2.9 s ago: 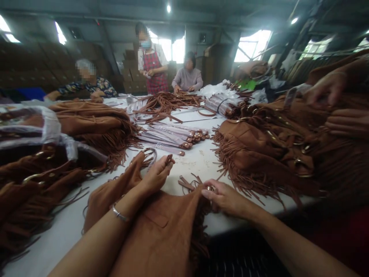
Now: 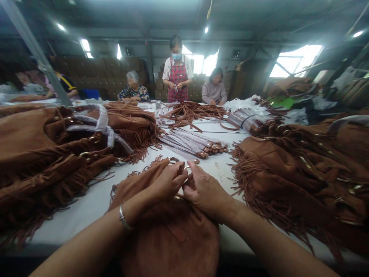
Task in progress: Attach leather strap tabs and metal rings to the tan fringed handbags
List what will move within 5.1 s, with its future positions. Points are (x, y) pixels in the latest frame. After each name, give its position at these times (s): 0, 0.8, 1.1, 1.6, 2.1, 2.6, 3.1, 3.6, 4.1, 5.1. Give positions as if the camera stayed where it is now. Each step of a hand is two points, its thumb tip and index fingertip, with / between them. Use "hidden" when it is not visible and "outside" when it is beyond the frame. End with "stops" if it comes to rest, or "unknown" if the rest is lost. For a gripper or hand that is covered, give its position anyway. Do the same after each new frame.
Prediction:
tan fringed handbag: (170, 227) (185, 244) (188, 246) (185, 254) (193, 250) (183, 264) (202, 243) (201, 247) (203, 252) (200, 250)
plastic-wrapped leather strap: (175, 161) (183, 166) (184, 164) (192, 173) (192, 175) (191, 183) (193, 171) (191, 167) (194, 171) (194, 171)
left hand: (190, 171)/(184, 177) (196, 183)/(190, 187) (203, 177)/(198, 181) (203, 190)/(195, 203) (201, 190)/(194, 205) (206, 212)/(189, 219) (215, 188)/(202, 193) (216, 183)/(205, 187) (221, 187)/(206, 191) (218, 199)/(210, 199)
right hand: (186, 184)/(186, 161) (202, 196)/(199, 190) (200, 188)/(201, 184) (196, 213)/(195, 209) (198, 209)/(200, 208) (200, 227)/(198, 224) (213, 198)/(214, 200) (211, 197)/(207, 182) (212, 197)/(209, 190) (210, 201)/(213, 202)

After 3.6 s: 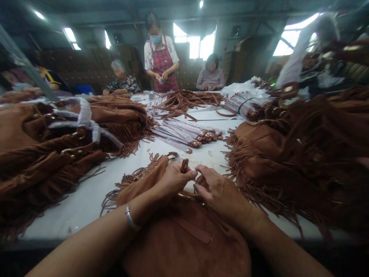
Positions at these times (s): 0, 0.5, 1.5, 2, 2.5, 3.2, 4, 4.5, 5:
tan fringed handbag: (184, 235) (186, 240) (184, 238) (188, 237) (186, 241) (183, 243) (180, 248) (184, 250) (182, 251)
left hand: (201, 171)/(191, 176) (205, 175)/(192, 180) (203, 188)/(197, 188) (203, 185)/(195, 187) (195, 174)/(189, 177) (191, 187)/(188, 191) (192, 192)/(188, 189) (190, 190)/(190, 184) (192, 197)/(189, 192)
right hand: (198, 185)/(194, 171) (199, 185)/(197, 178) (198, 190)/(201, 190) (197, 190)/(201, 190) (201, 189)/(204, 185) (194, 199)/(196, 188) (196, 201)/(198, 197) (195, 201)/(196, 195) (197, 212)/(195, 200)

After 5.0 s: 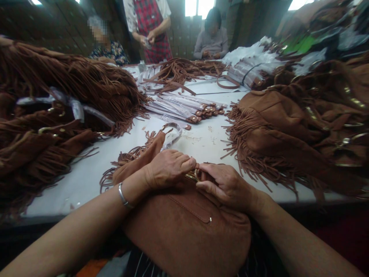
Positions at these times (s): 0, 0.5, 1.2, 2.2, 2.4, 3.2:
tan fringed handbag: (184, 219) (184, 221) (184, 220) (182, 228) (187, 229) (187, 228)
plastic-wrapped leather strap: (175, 135) (176, 137) (177, 140) (174, 146) (176, 146) (177, 150)
right hand: (199, 184)/(197, 173) (201, 181)/(199, 181) (196, 176)/(201, 179) (197, 170)/(203, 177) stops

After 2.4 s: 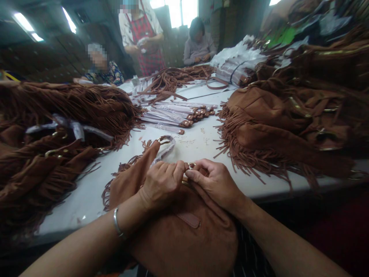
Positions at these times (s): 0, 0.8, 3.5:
tan fringed handbag: (179, 227) (177, 225) (193, 147)
plastic-wrapped leather strap: (165, 151) (165, 154) (189, 89)
left hand: (185, 170)/(182, 168) (184, 172)/(184, 174) (117, 149)/(125, 145)
right hand: (187, 171)/(192, 175) (187, 171)/(194, 176) (133, 77)/(122, 81)

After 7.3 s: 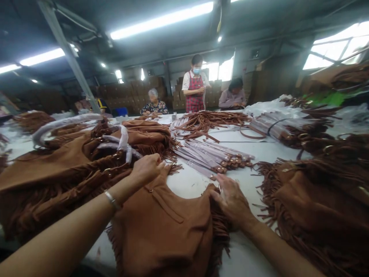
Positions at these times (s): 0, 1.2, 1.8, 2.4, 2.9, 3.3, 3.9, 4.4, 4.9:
tan fringed handbag: (167, 227) (176, 217) (175, 216) (174, 221) (169, 216) (164, 208) (169, 209) stops
plastic-wrapped leather strap: hidden (196, 168) (196, 168) (196, 168) (196, 168) (194, 165) (200, 169) (199, 187) (203, 192)
left hand: (162, 164)/(157, 167) (205, 186)/(204, 185) (205, 186)/(203, 187) (208, 200)/(206, 194) (207, 190)/(207, 183) (206, 183)/(203, 181) (184, 152)/(192, 160) (186, 153)/(189, 161) unknown
right hand: (215, 191)/(214, 179) (211, 191)/(208, 187) (211, 191)/(210, 187) (210, 189)/(215, 197) (205, 173)/(207, 184) (202, 173)/(204, 172) (212, 176)/(222, 183) unknown

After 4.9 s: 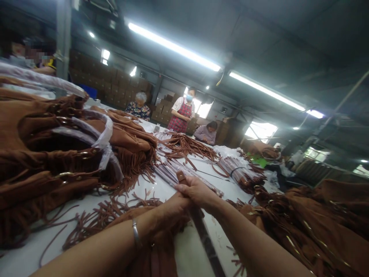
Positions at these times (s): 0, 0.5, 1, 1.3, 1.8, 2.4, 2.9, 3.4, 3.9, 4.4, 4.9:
tan fringed handbag: (155, 255) (153, 270) outside (146, 276) (140, 270) outside (139, 267) outside outside outside outside
plastic-wrapped leather strap: (204, 235) (222, 263) outside outside outside outside outside outside outside outside outside
right hand: (178, 185)/(180, 188) (203, 201)/(200, 200) (211, 205)/(208, 217) (216, 214)/(210, 227) (217, 219)/(214, 230) (216, 224)/(210, 232) (211, 221)/(207, 230) (210, 224)/(206, 233) (209, 227)/(206, 236) (210, 230)/(211, 240) (212, 241)/(212, 251)

